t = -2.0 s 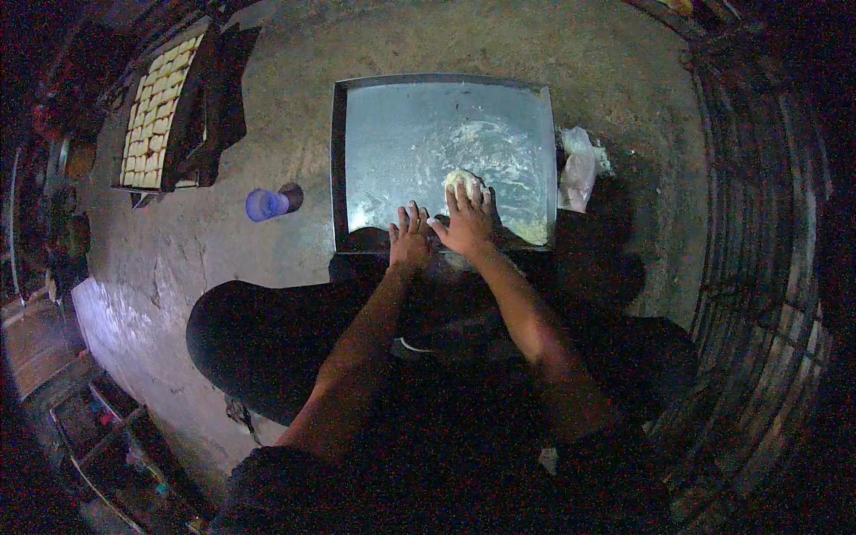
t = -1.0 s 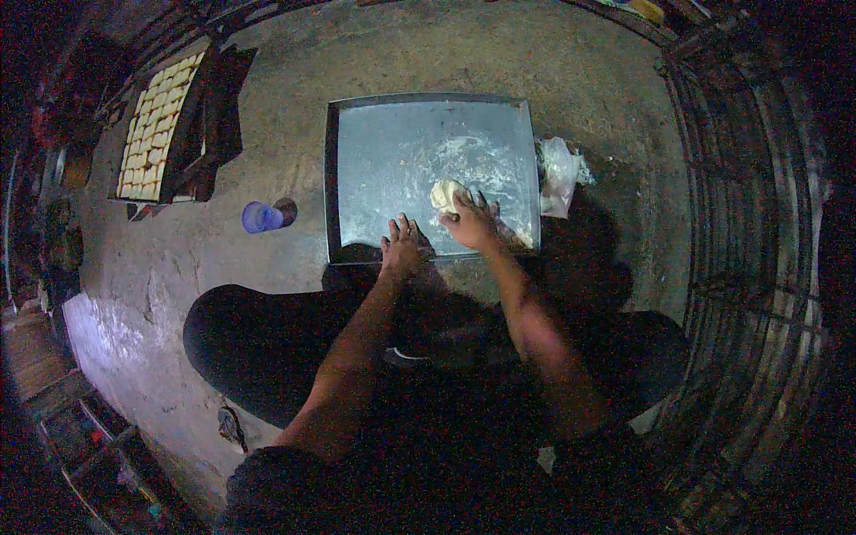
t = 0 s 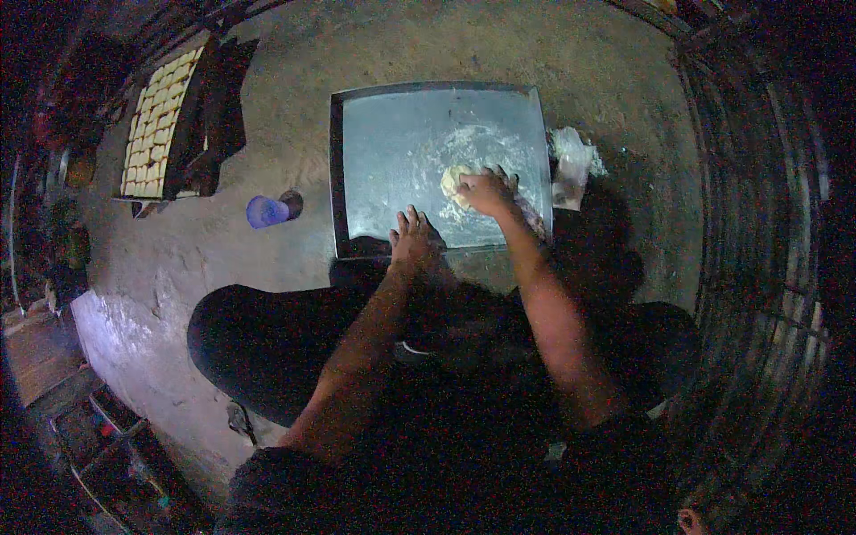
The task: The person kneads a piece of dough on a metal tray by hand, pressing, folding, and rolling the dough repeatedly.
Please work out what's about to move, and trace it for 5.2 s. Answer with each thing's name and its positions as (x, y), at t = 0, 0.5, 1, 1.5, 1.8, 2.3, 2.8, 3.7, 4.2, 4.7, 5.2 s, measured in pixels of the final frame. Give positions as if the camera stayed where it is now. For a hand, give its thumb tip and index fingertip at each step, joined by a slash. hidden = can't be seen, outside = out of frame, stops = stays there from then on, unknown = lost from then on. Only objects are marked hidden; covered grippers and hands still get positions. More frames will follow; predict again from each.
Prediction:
pale dough lump: (457, 183) (462, 189) (462, 190) (465, 200) stops
left hand: (436, 247)/(421, 215) (435, 244)/(420, 214) (435, 247)/(420, 217) (439, 246)/(420, 216) (440, 242)/(421, 214) (441, 246)/(421, 217) (450, 226)/(461, 192) (447, 234)/(447, 202) (455, 224)/(457, 197) (454, 231)/(451, 202) (459, 232)/(463, 205)
right hand: (457, 191)/(463, 183) (447, 228)/(461, 198) (452, 215)/(464, 204) (469, 218)/(475, 209) (467, 221)/(472, 200) (446, 227)/(463, 214) (465, 224)/(472, 214) (461, 212)/(479, 196) (485, 219)/(483, 202) (485, 233)/(479, 208) (483, 217)/(484, 204)

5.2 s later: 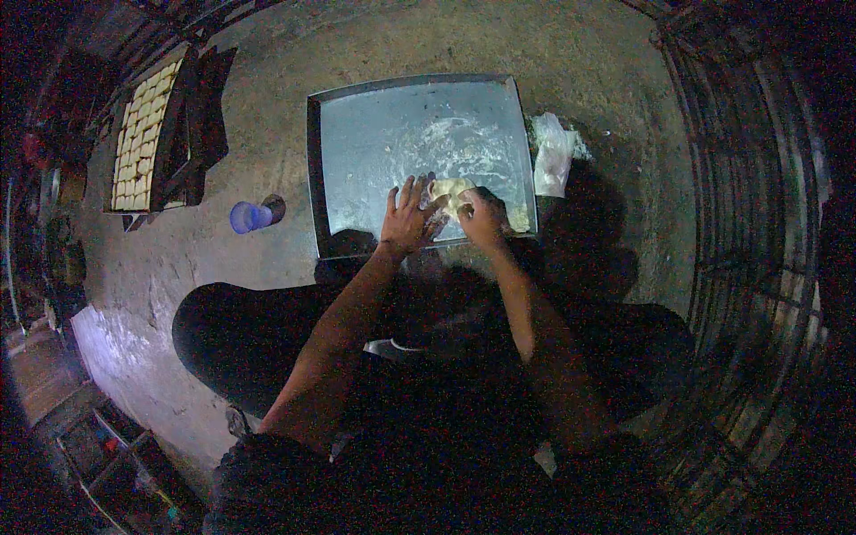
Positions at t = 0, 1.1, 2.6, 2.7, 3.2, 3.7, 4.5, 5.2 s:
left hand: (440, 223)/(443, 194) (433, 222)/(422, 190) (442, 235)/(432, 193) (449, 234)/(436, 191) (458, 245)/(465, 231) (464, 243)/(467, 233) (429, 204)/(416, 194) (430, 164)/(427, 183)
right hand: (465, 206)/(466, 193) (469, 189)/(461, 182) (468, 204)/(460, 179) (470, 200)/(463, 175) (474, 190)/(478, 180) (478, 195)/(482, 189) (447, 195)/(461, 179) (435, 158)/(451, 171)

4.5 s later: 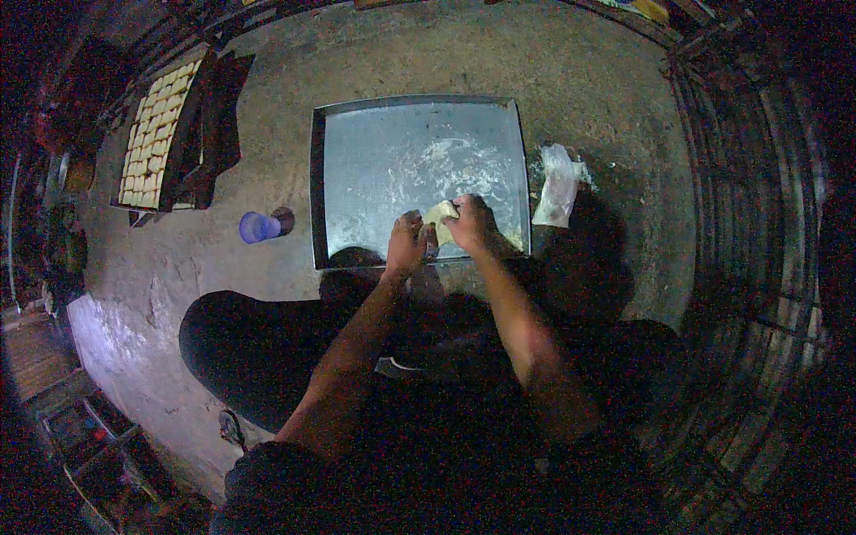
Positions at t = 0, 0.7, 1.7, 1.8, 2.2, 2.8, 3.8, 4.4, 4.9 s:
pale dough lump: (440, 219) (436, 216) (444, 197) (455, 193) (422, 220) (405, 215) (439, 207) (439, 248) (443, 209)
left hand: (429, 226)/(416, 216) (430, 187)/(426, 205) (402, 169)/(421, 208) (414, 170)/(435, 205) (420, 194)/(431, 193) (410, 243)/(396, 228) (414, 258)/(396, 228) (418, 259)/(396, 226) (417, 207)/(410, 207)
right hand: (446, 218)/(460, 203) (435, 181)/(450, 195) (468, 150)/(471, 167) (473, 153)/(479, 159) (413, 202)/(421, 196) (421, 229)/(412, 205) (453, 216)/(441, 204) (450, 251)/(433, 243) (453, 196)/(438, 196)

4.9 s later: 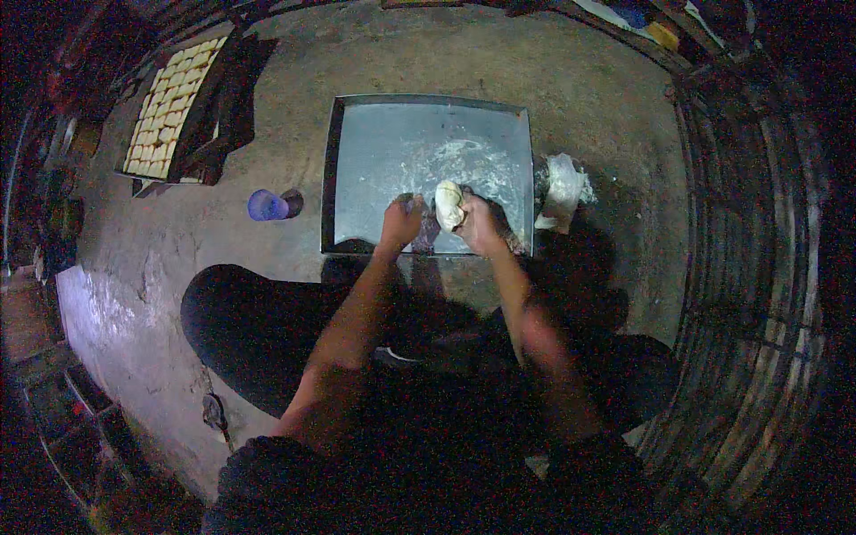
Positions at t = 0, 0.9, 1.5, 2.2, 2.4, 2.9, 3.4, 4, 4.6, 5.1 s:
pale dough lump: (449, 205) (430, 216) (456, 203) (446, 199) (433, 205) (434, 188) (447, 173) (448, 172) (439, 194) (432, 210)
left hand: (424, 200)/(416, 199) (392, 153)/(402, 184) (430, 156)/(469, 179) (435, 157)/(437, 178) (414, 152)/(416, 183) (389, 139)/(410, 172) (441, 157)/(447, 169) (430, 128)/(438, 158) (467, 159)/(459, 176) (433, 165)/(421, 183)
right hand: (461, 194)/(445, 192) (437, 190)/(449, 209) (481, 169)/(500, 152) (448, 178)/(453, 189) (433, 185)/(444, 194) (446, 182)/(462, 185) (478, 158)/(457, 154) (479, 152)/(451, 153) (480, 160)/(452, 190) (421, 221)/(424, 217)

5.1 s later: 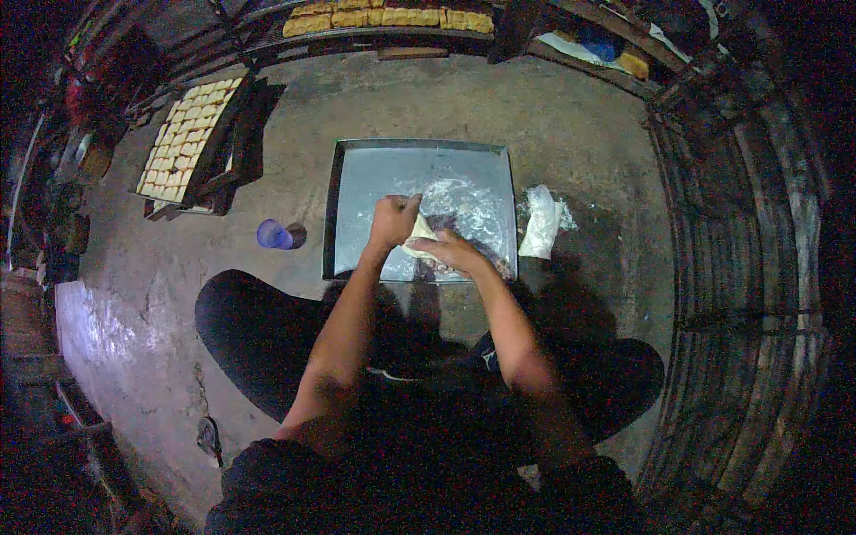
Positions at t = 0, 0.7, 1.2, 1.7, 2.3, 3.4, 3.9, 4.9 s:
pale dough lump: (420, 238) (446, 229) (438, 215) (452, 226) (425, 230) (449, 235) (426, 238) (450, 220)
left hand: (419, 198)/(410, 215) (347, 176)/(372, 183) (415, 192)/(411, 188) (452, 232)/(449, 214) (407, 195)/(443, 205) (438, 201)/(438, 219) (419, 194)/(417, 211) (434, 184)/(429, 204)
right hand: (410, 245)/(413, 246) (443, 212)/(438, 230) (457, 206)/(439, 205) (466, 208)/(450, 217) (420, 218)/(428, 203) (461, 190)/(458, 223) (434, 197)/(434, 223) (465, 194)/(454, 215)

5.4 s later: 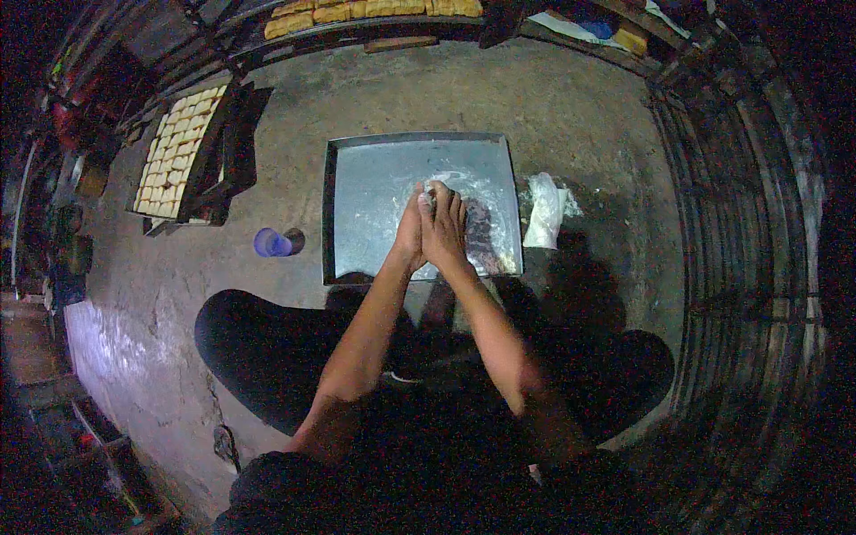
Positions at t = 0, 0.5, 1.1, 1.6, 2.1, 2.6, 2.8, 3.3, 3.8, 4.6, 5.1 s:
pale dough lump: (428, 206) (423, 217) (450, 215) (449, 212) (447, 209) (440, 233) (434, 226) (443, 221) (432, 198) (426, 209) hidden
left hand: (415, 188)/(449, 194) (406, 178)/(423, 203) (439, 188)/(436, 174) (419, 189)/(447, 193) (438, 183)/(425, 162) (409, 189)/(440, 188) (401, 193)/(445, 183) (424, 184)/(449, 202) (398, 173)/(422, 163) (405, 180)/(448, 178) (371, 191)/(404, 194)
right hand: (422, 203)/(437, 183) (446, 185)/(447, 173) (453, 180)/(448, 201) (420, 202)/(438, 163) (468, 175)/(437, 196) (450, 184)/(439, 214) (432, 193)/(446, 173) (462, 181)/(472, 164) (433, 194)/(447, 172) (423, 183)/(441, 149) (389, 218)/(390, 195)

